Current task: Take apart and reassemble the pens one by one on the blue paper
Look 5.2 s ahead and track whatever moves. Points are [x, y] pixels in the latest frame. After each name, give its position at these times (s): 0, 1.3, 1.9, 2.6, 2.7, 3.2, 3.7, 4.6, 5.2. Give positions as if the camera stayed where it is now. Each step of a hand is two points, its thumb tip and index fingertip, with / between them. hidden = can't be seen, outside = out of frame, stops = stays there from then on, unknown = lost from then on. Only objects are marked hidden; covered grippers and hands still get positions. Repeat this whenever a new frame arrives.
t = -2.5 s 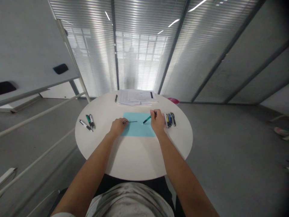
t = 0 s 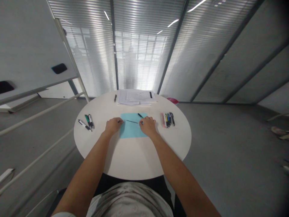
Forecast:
green pen barrel with black grip: [142, 117] [142, 117] [143, 118] [143, 118] [143, 118] [143, 118] [144, 117] [143, 111] [142, 112]
left hand: [122, 122]/[122, 122] [114, 122]/[115, 120] [115, 122]/[116, 120] [116, 122]/[117, 120] [116, 122]/[117, 120] [116, 122]/[117, 120] [118, 120]/[119, 120] [139, 133]/[142, 130] [139, 131]/[139, 132]
right hand: [141, 123]/[140, 123] [153, 119]/[151, 120] [150, 120]/[148, 122] [149, 120]/[148, 119] [149, 120]/[148, 118] [145, 121]/[144, 119] [147, 120]/[147, 120] [145, 116]/[144, 115] [144, 116]/[143, 116]

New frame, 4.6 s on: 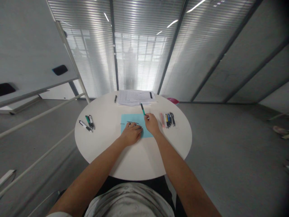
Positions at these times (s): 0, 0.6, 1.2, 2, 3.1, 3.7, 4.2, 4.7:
green pen barrel with black grip: [144, 112] [143, 112] [142, 113] [142, 113] [140, 114] [133, 120] stops
left hand: [140, 134]/[143, 131] [140, 132]/[140, 132] [139, 131]/[140, 131] [138, 133]/[140, 133] [125, 115]/[126, 117] [123, 113]/[123, 113] stops
right hand: [146, 116]/[145, 116] [145, 117]/[144, 117] [144, 117]/[143, 117] [144, 117]/[143, 117] [143, 118]/[142, 119] [138, 123]/[136, 122] stops

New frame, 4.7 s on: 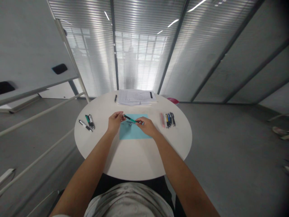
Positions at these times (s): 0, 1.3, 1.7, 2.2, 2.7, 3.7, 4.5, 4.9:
green pen barrel with black grip: [132, 120] [140, 112] [140, 114] [141, 121] [139, 125] [138, 125] [138, 121] [138, 122]
thin black ink refill: [131, 123] [131, 123] [131, 123] [131, 123] [132, 122] [130, 117] [121, 112] [122, 113]
left hand: [123, 113]/[123, 113] [124, 118]/[127, 117] [125, 121]/[128, 119] [125, 120]/[128, 120] [125, 120]/[128, 120] [133, 121]/[135, 119] [127, 113]/[127, 115] [129, 115]/[127, 114]
right hand: [137, 123]/[135, 122] [140, 116]/[142, 114] [141, 118]/[141, 115] [142, 122]/[141, 121] [140, 124]/[139, 124] [135, 122]/[134, 121] [135, 121]/[133, 116] [135, 122]/[132, 116]

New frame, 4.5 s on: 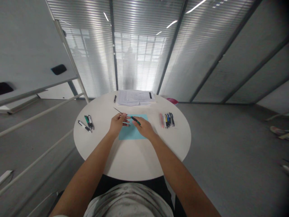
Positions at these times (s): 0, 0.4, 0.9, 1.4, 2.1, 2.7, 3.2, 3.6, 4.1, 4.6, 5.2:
thin black ink refill: [121, 113] [122, 114] [121, 114] [123, 115] [125, 114] [125, 113] [137, 117] hidden hidden hidden hidden
left hand: [126, 114]/[126, 116] [128, 116]/[127, 115] [129, 116]/[128, 117] [131, 119]/[130, 118] [131, 118]/[132, 118] [131, 118]/[132, 117] [129, 118]/[131, 116] [119, 121]/[120, 117] [117, 122]/[118, 119] [122, 124]/[123, 124] [123, 123]/[124, 122]

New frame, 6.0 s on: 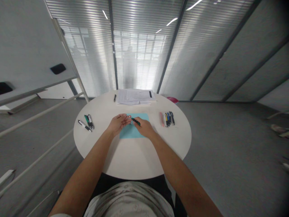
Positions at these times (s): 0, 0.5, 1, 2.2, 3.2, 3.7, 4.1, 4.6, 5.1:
silver pen tip cone: [130, 124] [130, 124] [130, 124] [130, 124] [130, 124] [130, 124] [129, 123] [126, 121] [129, 117]
left hand: [127, 115]/[126, 116] [127, 116]/[126, 116] [126, 115]/[127, 116] [128, 116]/[126, 117] [131, 119]/[130, 119] [125, 120]/[126, 118] [130, 126]/[131, 124] [128, 122]/[128, 121] [128, 116]/[126, 116]

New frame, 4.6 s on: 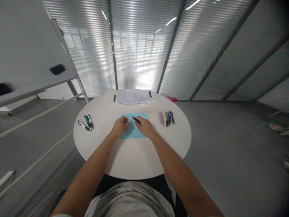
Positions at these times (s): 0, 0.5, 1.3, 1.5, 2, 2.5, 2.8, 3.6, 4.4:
left hand: [129, 123]/[129, 121] [128, 116]/[127, 116] [129, 116]/[130, 117] [130, 117]/[130, 117] [131, 118]/[131, 118] [131, 119]/[131, 119] [133, 120]/[132, 120] stops

